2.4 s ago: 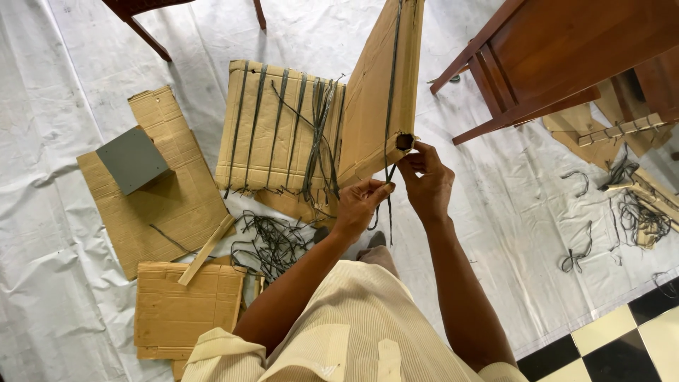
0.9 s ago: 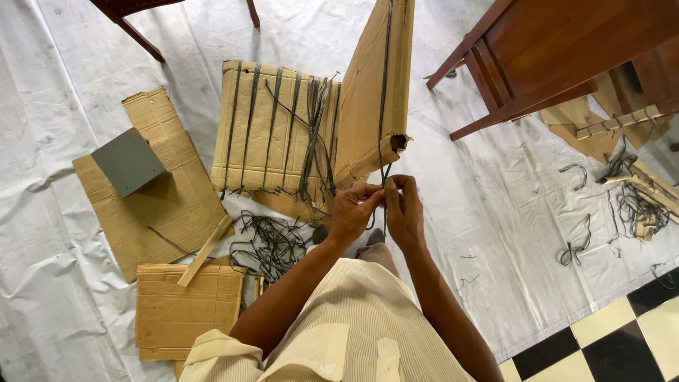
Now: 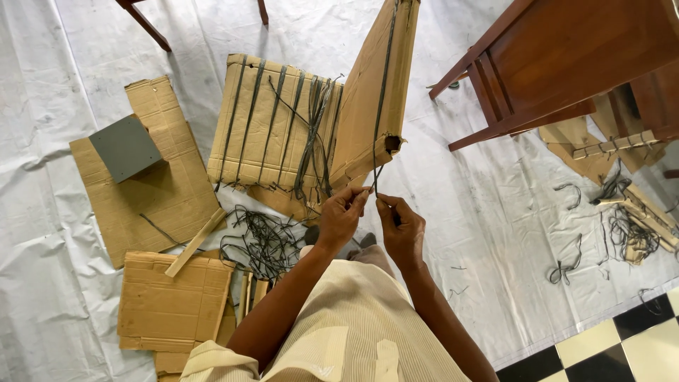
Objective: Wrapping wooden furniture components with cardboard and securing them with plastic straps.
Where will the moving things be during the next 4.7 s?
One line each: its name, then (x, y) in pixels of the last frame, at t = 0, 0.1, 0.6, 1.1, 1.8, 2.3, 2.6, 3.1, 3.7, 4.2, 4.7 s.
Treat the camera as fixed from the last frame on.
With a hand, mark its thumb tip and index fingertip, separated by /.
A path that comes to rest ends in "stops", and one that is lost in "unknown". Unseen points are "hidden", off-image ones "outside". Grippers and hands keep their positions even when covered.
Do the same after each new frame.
dark plastic strap: (378, 119) (378, 118) (379, 116) (381, 111) (377, 103) (377, 108) (375, 113) (375, 108) (376, 108) (375, 103) (377, 100)
left hand: (366, 193)/(371, 190) (368, 194)/(371, 192) (370, 208)/(370, 205) (371, 203)/(374, 205) (369, 173)/(373, 177) (366, 194)/(360, 198) (344, 208)/(335, 223) (319, 153)/(323, 179) (299, 112)/(305, 134) (362, 163)/(356, 168) (375, 161)/(355, 174)
right hand: (380, 203)/(381, 197) (380, 201)/(379, 194) (383, 196)/(378, 180) (388, 189)/(386, 183) (381, 177)/(379, 179) (378, 184)/(379, 187) (374, 186)/(373, 190) (377, 192)/(375, 179) (409, 166)/(410, 156) (420, 157)/(406, 163) (429, 130)/(423, 154)

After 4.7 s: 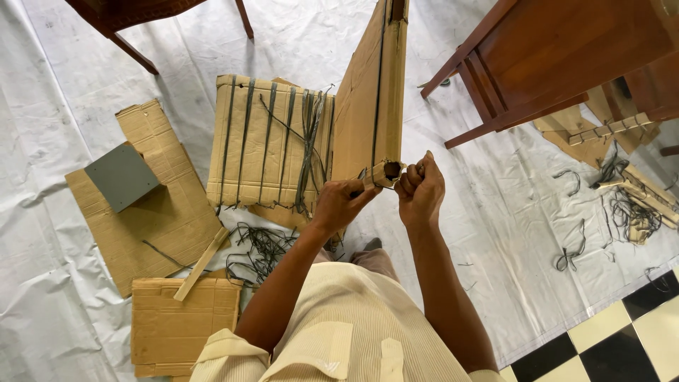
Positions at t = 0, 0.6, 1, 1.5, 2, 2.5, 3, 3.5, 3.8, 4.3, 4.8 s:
left hand: (378, 188)/(359, 201) (368, 182)/(351, 190) (367, 182)/(356, 185) (356, 200)/(355, 195) (382, 229)/(385, 225) (401, 230)/(403, 221) (373, 214)/(372, 191) (379, 199)/(378, 190) (372, 195)/(371, 186) (373, 195)/(371, 188) (371, 184)/(370, 182)
right hand: (430, 154)/(426, 178) (436, 142)/(434, 167) (412, 163)/(412, 171) (386, 195)/(383, 194) (380, 207)/(378, 192) (379, 212)/(380, 201) (390, 197)/(381, 197) (388, 197)/(383, 198) (382, 201)/(375, 196) (376, 205)/(373, 199) (376, 200)/(377, 198)

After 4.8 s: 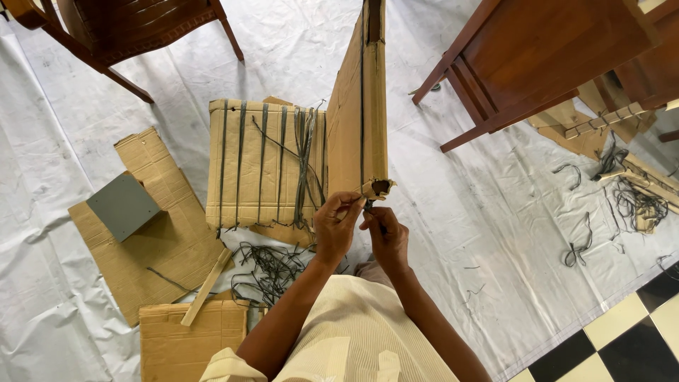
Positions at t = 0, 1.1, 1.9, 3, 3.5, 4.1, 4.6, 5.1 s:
dark plastic strap: (362, 142) (362, 141) (370, 118) stops
dark plastic strap: hidden hidden hidden hidden hidden hidden (303, 155) (322, 190)
left hand: (361, 201)/(359, 199) (376, 212)/(371, 201) (311, 273)/(307, 271) (323, 287)/(321, 287) (305, 274)/(304, 276) (304, 197)/(304, 191) (311, 191)/(308, 187) (333, 226)/(339, 220)
right hand: (368, 215)/(369, 213) (368, 226)/(364, 215) (385, 272)/(383, 270) (417, 280)/(416, 281) (396, 265)/(395, 268) (356, 256)/(353, 258) (359, 257)/(358, 261) (351, 244)/(354, 227)

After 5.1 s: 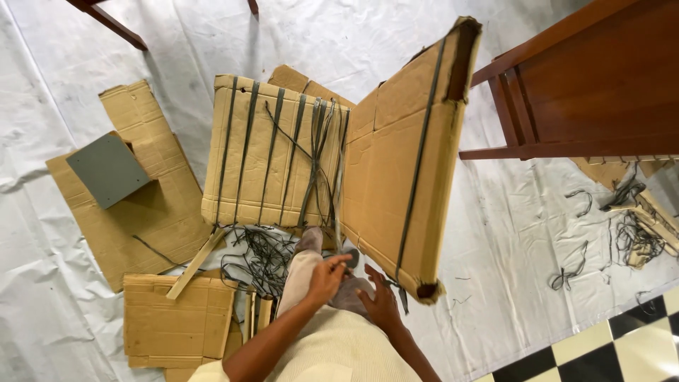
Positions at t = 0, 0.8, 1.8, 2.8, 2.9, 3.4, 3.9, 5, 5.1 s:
dark plastic strap: (337, 218) (395, 308) (443, 20) (403, 87) (401, 95) (392, 144) (384, 193) (388, 215) (389, 214)
left hand: (343, 262)/(350, 255) (357, 327)/(352, 323) (395, 70)/(413, 77) (382, 124)/(396, 130) (377, 137)/(391, 144) (369, 213)/(377, 217) (365, 258)/(371, 256) (382, 300)/(384, 303) (383, 302)/(384, 304)
right hand: (361, 289)/(367, 270) (434, 304)/(429, 300) (494, 80)/(487, 79) (436, 122)/(434, 113) (433, 140)/(430, 134) (427, 238)/(419, 230) (421, 295)/(410, 287) (379, 332)/(372, 325) (377, 334)/(371, 327)

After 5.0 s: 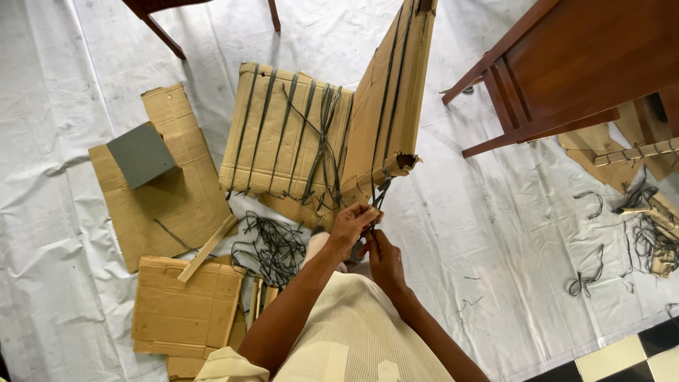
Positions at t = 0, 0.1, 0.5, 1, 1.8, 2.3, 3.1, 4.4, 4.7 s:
dark plastic strap: (378, 125) (378, 124) (376, 133) (376, 133) (376, 131) (375, 132) (374, 130) (382, 105) (383, 102)
left hand: (374, 208)/(375, 213) (374, 209)/(376, 213) (371, 215)/(372, 216) (364, 228)/(368, 223) (348, 191)/(362, 199) (354, 183)/(368, 200) (334, 188)/(344, 198) (361, 171)/(358, 176) (373, 180)/(366, 176)
right hand: (370, 236)/(365, 235) (368, 237)/(364, 235) (377, 217)/(379, 213) (369, 202)/(370, 196) (367, 207)/(367, 201) (372, 201)/(372, 209) (362, 202)/(362, 205) (400, 190)/(401, 184) (388, 186)/(390, 176)

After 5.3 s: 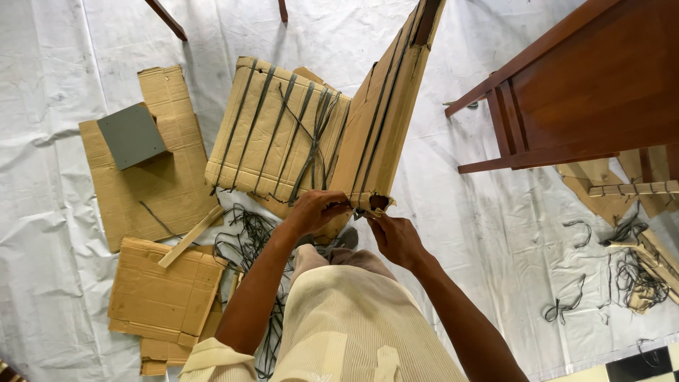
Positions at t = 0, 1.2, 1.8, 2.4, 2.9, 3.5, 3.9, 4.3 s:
dark plastic strap: (369, 133) (359, 161) (356, 161) (356, 160) (362, 155) stops
left hand: (348, 210)/(347, 205) (335, 265)/(344, 262) (330, 223)/(339, 222) (332, 228)/(338, 221) (346, 215)/(350, 217) (343, 222)/(347, 217) (341, 224)/(341, 217) (341, 215)/(338, 211)
right hand: (371, 224)/(368, 215) (346, 228)/(342, 224) (343, 229)/(344, 228) (341, 230)/(341, 222) (348, 228)/(350, 224) (348, 227)/(350, 221) (343, 228)/(346, 222) (360, 222)/(357, 225)

